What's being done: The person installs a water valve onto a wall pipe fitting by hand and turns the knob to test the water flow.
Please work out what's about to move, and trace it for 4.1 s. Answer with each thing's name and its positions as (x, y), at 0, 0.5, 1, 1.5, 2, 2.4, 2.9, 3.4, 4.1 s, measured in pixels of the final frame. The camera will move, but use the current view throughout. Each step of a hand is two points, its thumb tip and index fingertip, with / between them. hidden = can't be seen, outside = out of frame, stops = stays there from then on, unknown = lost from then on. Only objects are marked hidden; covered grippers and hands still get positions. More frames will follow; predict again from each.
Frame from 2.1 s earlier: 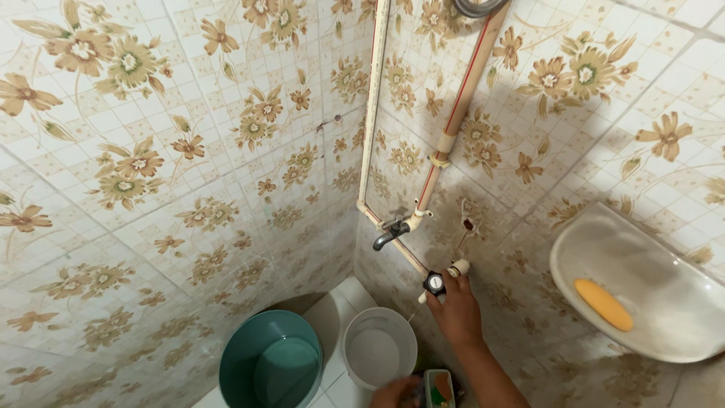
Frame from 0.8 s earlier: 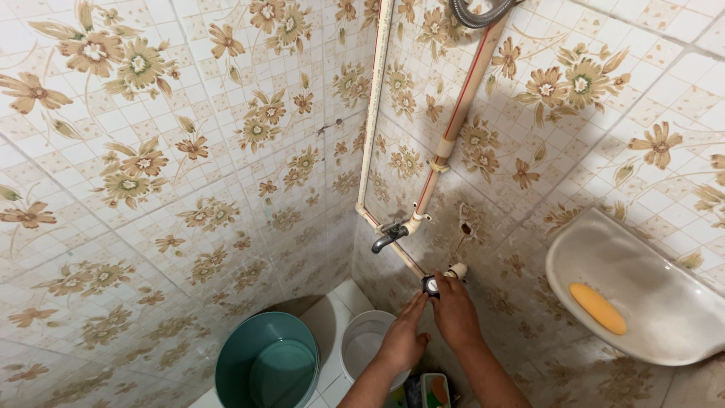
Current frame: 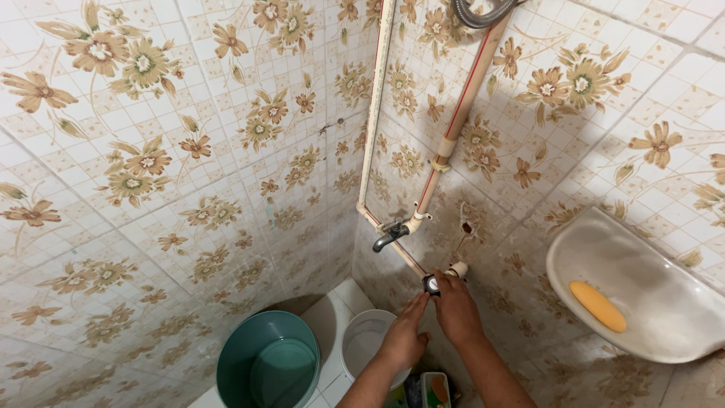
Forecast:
left hand: (429, 339)/(426, 292) (427, 338)/(426, 293) (426, 338)/(426, 293) (422, 335)/(424, 290) (422, 335)/(424, 290) (421, 333)/(424, 289) (419, 333)/(423, 288) (413, 351)/(410, 306) (406, 355)/(404, 319)
right hand: (436, 297)/(437, 269) (437, 298)/(437, 270) (435, 298)/(436, 270) (433, 298)/(440, 270) (432, 297)/(441, 271) (431, 297)/(441, 271) (430, 298)/(443, 274) (431, 304)/(451, 273) (432, 302)/(452, 275)

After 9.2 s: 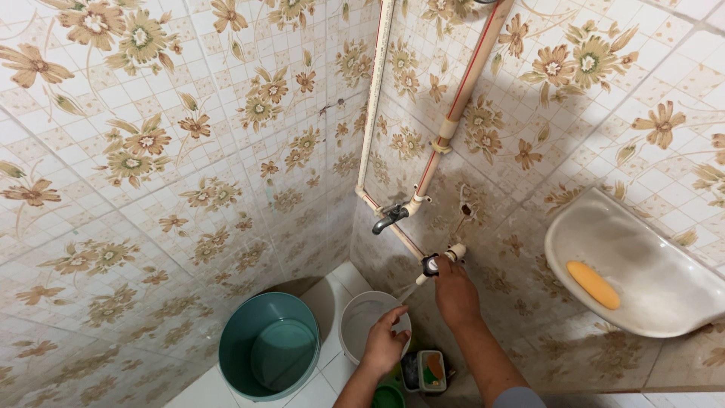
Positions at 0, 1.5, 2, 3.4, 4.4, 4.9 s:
left hand: (408, 332)/(405, 306) (414, 315)/(409, 289) (418, 310)/(413, 285) (419, 293)/(422, 274) (415, 296)/(422, 274) (415, 298)/(423, 277)

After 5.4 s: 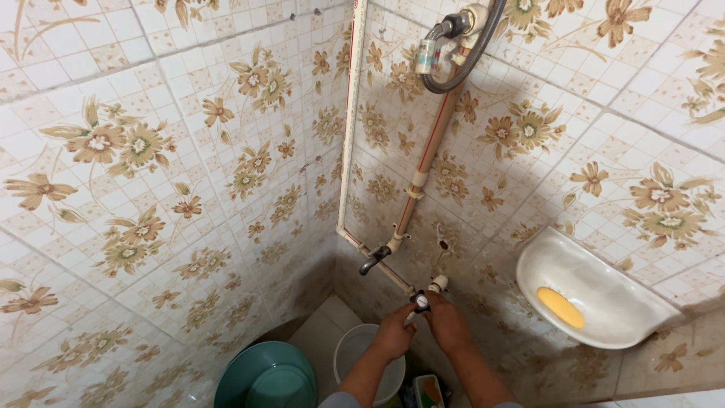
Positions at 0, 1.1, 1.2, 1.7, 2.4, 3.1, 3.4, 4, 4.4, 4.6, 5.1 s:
right hand: (424, 314)/(426, 293) (425, 314)/(428, 291) (425, 314)/(428, 292) (427, 312)/(428, 291) (426, 314)/(428, 294) (423, 317)/(429, 299) (422, 316)/(430, 299) (422, 318)/(430, 302) stops

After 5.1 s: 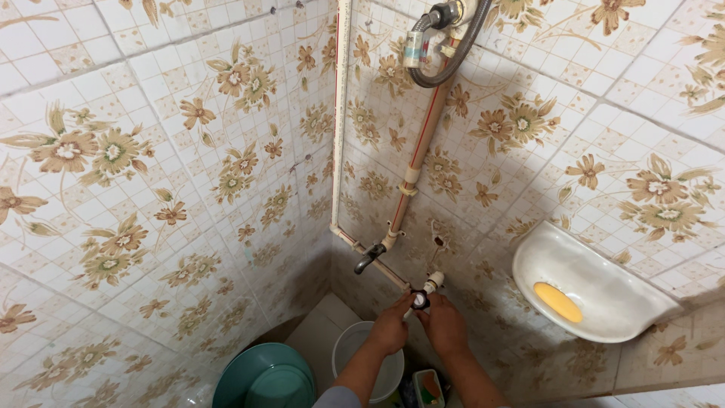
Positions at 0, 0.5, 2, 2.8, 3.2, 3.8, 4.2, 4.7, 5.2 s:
right hand: (416, 315)/(430, 302) (416, 314)/(429, 302) (417, 313)/(429, 301) (416, 313)/(425, 287) stops

